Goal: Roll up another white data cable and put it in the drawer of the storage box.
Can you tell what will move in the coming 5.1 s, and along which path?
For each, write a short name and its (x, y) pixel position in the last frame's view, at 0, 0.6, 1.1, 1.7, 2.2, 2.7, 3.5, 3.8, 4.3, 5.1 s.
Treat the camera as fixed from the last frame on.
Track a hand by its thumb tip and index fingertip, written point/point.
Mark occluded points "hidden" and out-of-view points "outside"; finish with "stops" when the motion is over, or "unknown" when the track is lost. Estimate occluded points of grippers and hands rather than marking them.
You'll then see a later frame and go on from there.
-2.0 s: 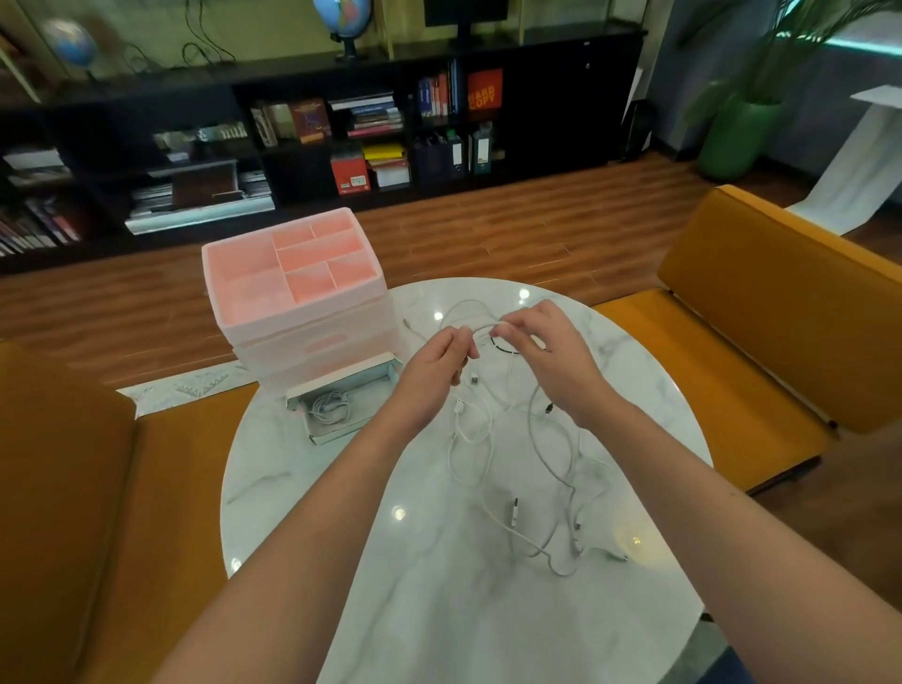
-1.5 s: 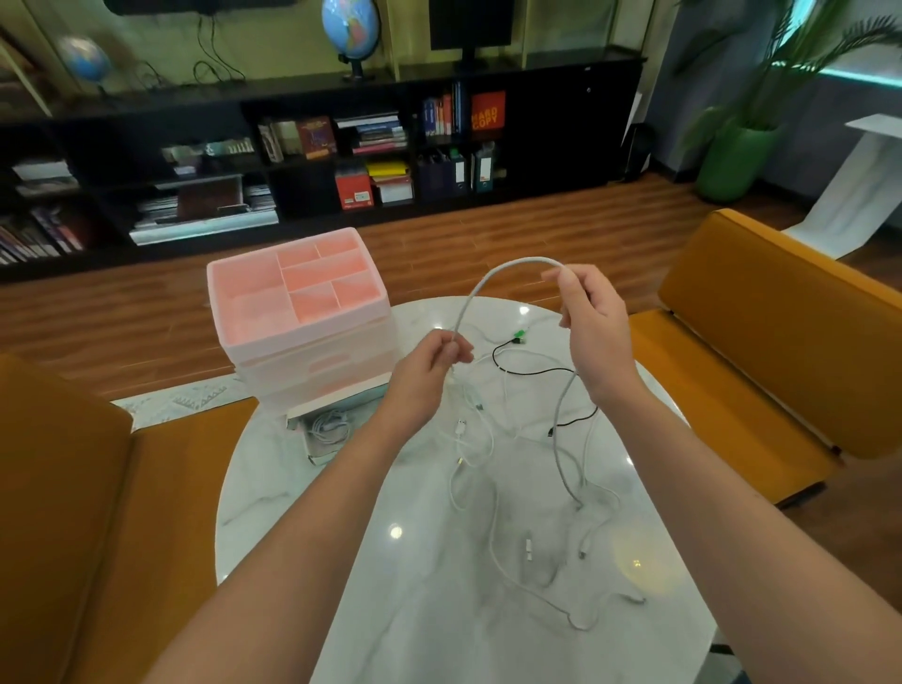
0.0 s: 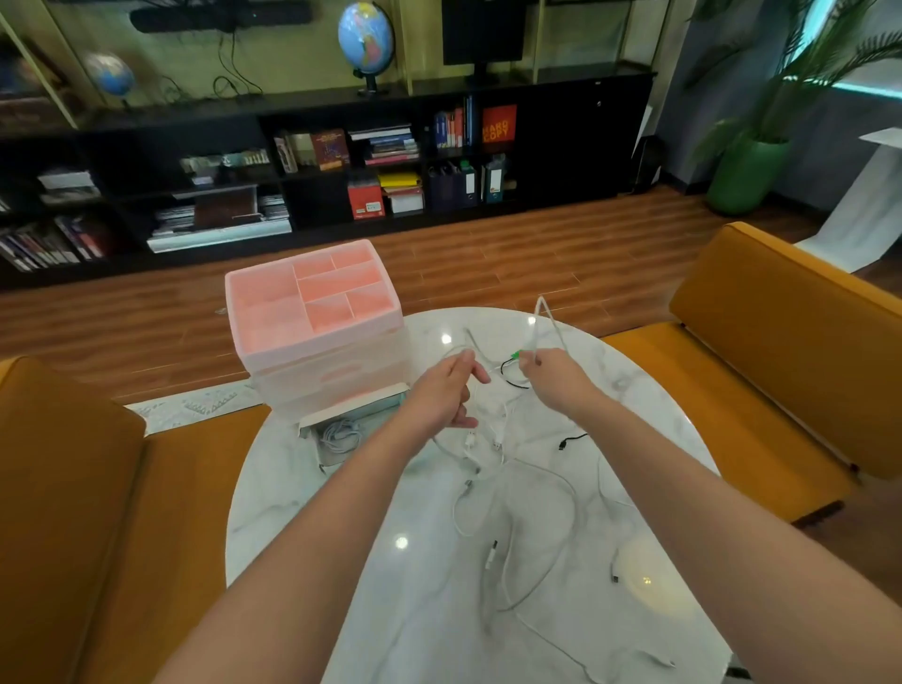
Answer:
white data cable: (541, 307) (501, 348) (525, 327) (480, 427) (502, 457) (500, 370) (507, 367) (473, 393) (489, 408) (476, 363)
left hand: (465, 345)/(482, 377) (459, 355)/(473, 372) (460, 371)/(482, 386) (445, 344)/(454, 333) (479, 383)/(491, 364) (475, 381)/(508, 396) (478, 378)/(506, 376) (441, 344)/(465, 333) (478, 388)/(498, 398) (444, 347)/(472, 337)
right hand: (527, 353)/(519, 379) (496, 372)/(515, 339) (543, 323)/(537, 327) (485, 430)/(477, 436) (505, 469)/(495, 477) (521, 360)/(521, 365) (533, 368)/(527, 380) (502, 427)/(492, 440) (497, 408)/(499, 417) (514, 410)/(505, 420)

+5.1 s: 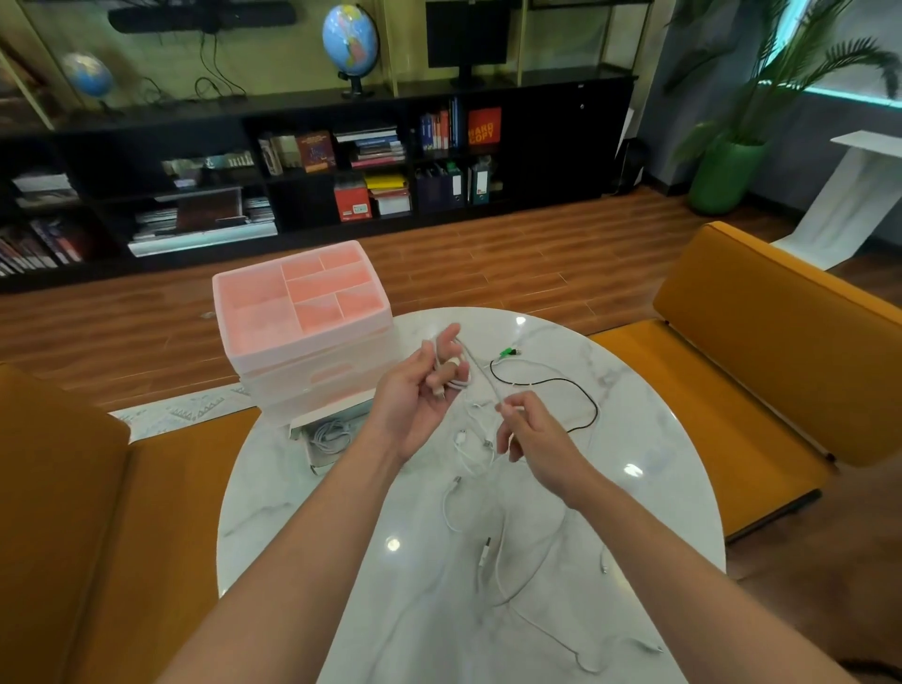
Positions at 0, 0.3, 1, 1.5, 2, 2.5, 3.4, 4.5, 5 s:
white data cable: (465, 360) (428, 366) (416, 363) (461, 397) (475, 382) (448, 359) (479, 425) (491, 432) (508, 435)
left hand: (434, 344)/(461, 334) (407, 323)/(433, 316) (392, 345)/(415, 338) (460, 367)/(476, 371) (470, 363)/(501, 376) (427, 324)/(452, 317) (473, 402)/(464, 428) (482, 400)/(466, 422) (500, 401)/(487, 425)
right hand: (503, 406)/(495, 416) (495, 433)/(491, 453) (486, 446)/(498, 472) (499, 395)/(498, 414) (506, 355)/(492, 361) (489, 422)/(471, 428) (518, 405)/(509, 400) (533, 404)/(512, 389) (518, 407)/(501, 394)

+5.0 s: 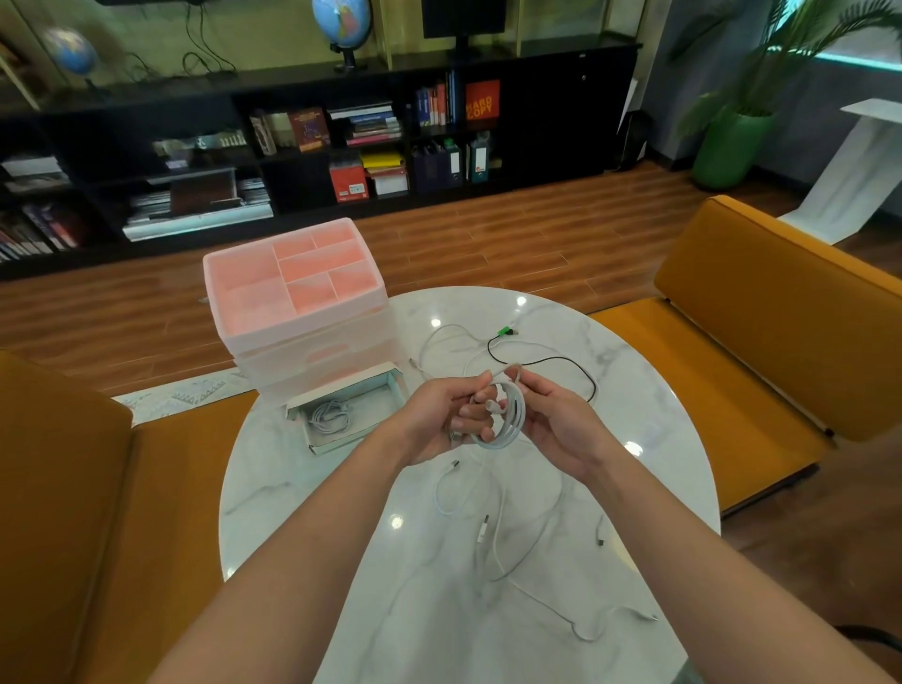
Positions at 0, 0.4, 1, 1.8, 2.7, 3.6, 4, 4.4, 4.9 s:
white data cable: (503, 412) (497, 402) (485, 395) (478, 390) (484, 403) (488, 405) (491, 397) (488, 379) (498, 383)
left hand: (495, 378)/(482, 401) (483, 370)/(497, 393) (464, 364)/(469, 388) (458, 351)/(469, 381) (464, 370)/(475, 383) (473, 373)/(485, 387) (476, 363)/(485, 379) (462, 356)/(479, 365) (472, 354)/(478, 364)
right hand: (514, 384)/(497, 371) (517, 394)/(520, 378) (501, 378)/(499, 375) (553, 376)/(544, 360) (524, 406)/(517, 384) (507, 409)/(502, 393) (484, 402)/(488, 388) (501, 394)/(505, 391) (507, 392)/(516, 397)

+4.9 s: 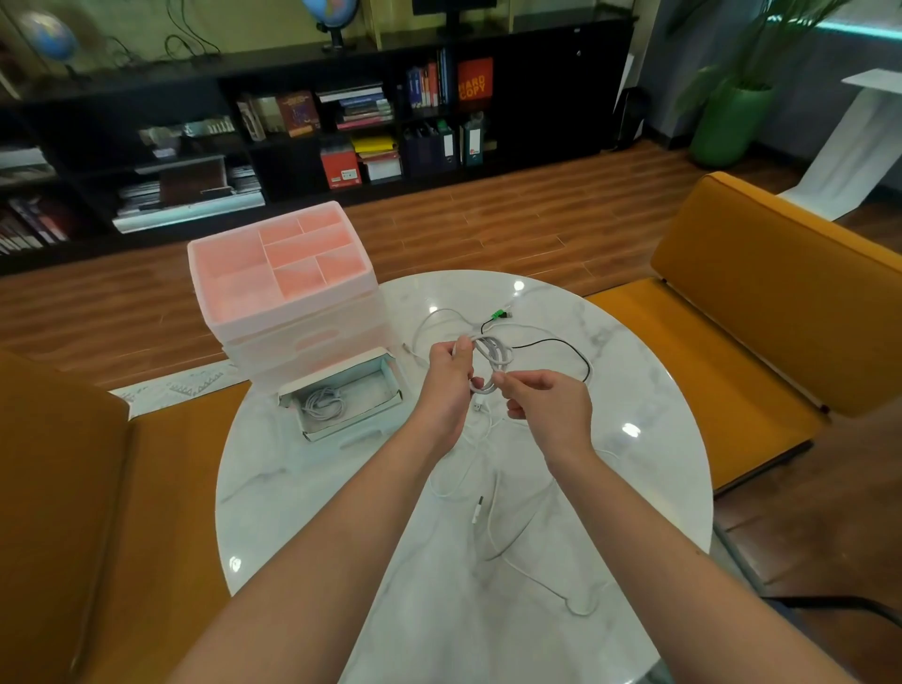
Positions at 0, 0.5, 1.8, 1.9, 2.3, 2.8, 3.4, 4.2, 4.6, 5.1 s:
white data cable: (488, 364) (475, 367) (487, 377) (488, 379) (479, 375) (481, 371) (480, 374) (502, 383) (508, 379) (496, 385)
left hand: (461, 336)/(468, 346) (444, 335)/(465, 347) (459, 348)/(479, 359) (459, 348)/(478, 362) (504, 379)/(481, 376) (512, 364)/(484, 365) (498, 348)/(477, 362) (484, 352)/(499, 373) (491, 376)/(493, 372) (489, 382)/(488, 382)
right hand: (496, 373)/(506, 377) (477, 411)/(483, 415) (499, 387)/(497, 379) (499, 386)/(500, 384) (494, 380)/(507, 399) (487, 397)/(499, 407) (502, 395)/(505, 404) (527, 373)/(525, 401) (528, 374)/(525, 395) (514, 381)/(511, 400)

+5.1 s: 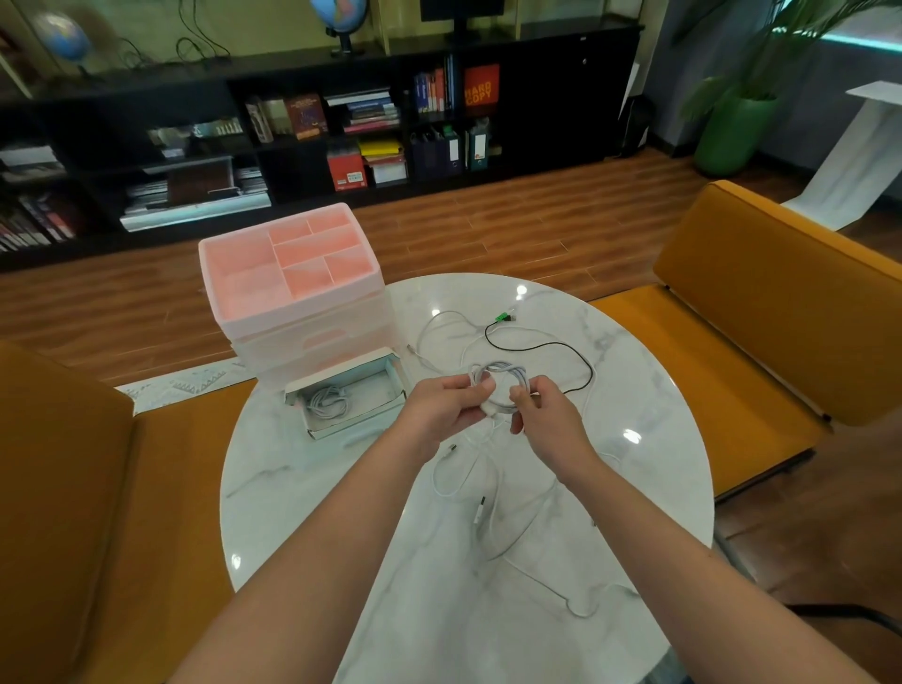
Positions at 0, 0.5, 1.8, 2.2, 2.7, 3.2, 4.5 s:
white data cable: (500, 386) (487, 388) (484, 379) (487, 375) (480, 395) (478, 406) (471, 403)
left hand: (494, 383)/(493, 383) (491, 383)/(475, 388) (481, 383)/(477, 383) (490, 379)/(465, 396) (474, 389)/(483, 397) (472, 401)/(463, 426) (457, 368)/(470, 380)
right hand: (518, 383)/(515, 401) (499, 394)/(505, 411) (500, 401)/(494, 389) (501, 393)/(498, 380) (494, 412)/(487, 403) (491, 428)/(487, 411) (495, 412)/(496, 416)

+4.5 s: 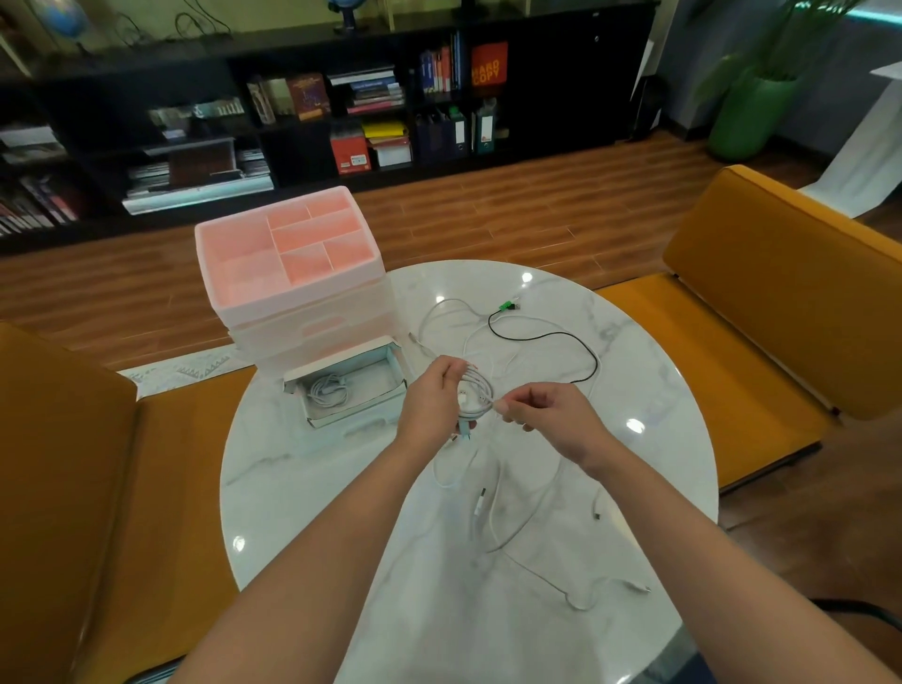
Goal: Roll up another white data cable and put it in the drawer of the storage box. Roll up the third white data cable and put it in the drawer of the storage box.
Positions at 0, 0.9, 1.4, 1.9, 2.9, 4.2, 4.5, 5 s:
white data cable: (472, 395) (477, 396) (456, 399) (406, 394) (351, 389) (356, 383) (336, 385) (336, 385)
thin white data cable: (448, 482) (448, 482) (448, 482) (448, 482) (448, 482) (448, 482) (448, 482) (471, 467)
left hand: (459, 359)/(471, 371) (464, 365)/(475, 365) (472, 408)/(447, 383) (402, 401)/(391, 389) (328, 394)/(316, 387) (328, 389)/(312, 379) (374, 395)/(372, 391) (478, 476)/(469, 469)
right hand: (496, 405)/(498, 409) (484, 398)/(480, 400) (470, 397)/(473, 406) (422, 389)/(425, 384) (362, 368)/(362, 373) (378, 372)/(374, 365) (431, 385)/(423, 378) (497, 446)/(475, 435)

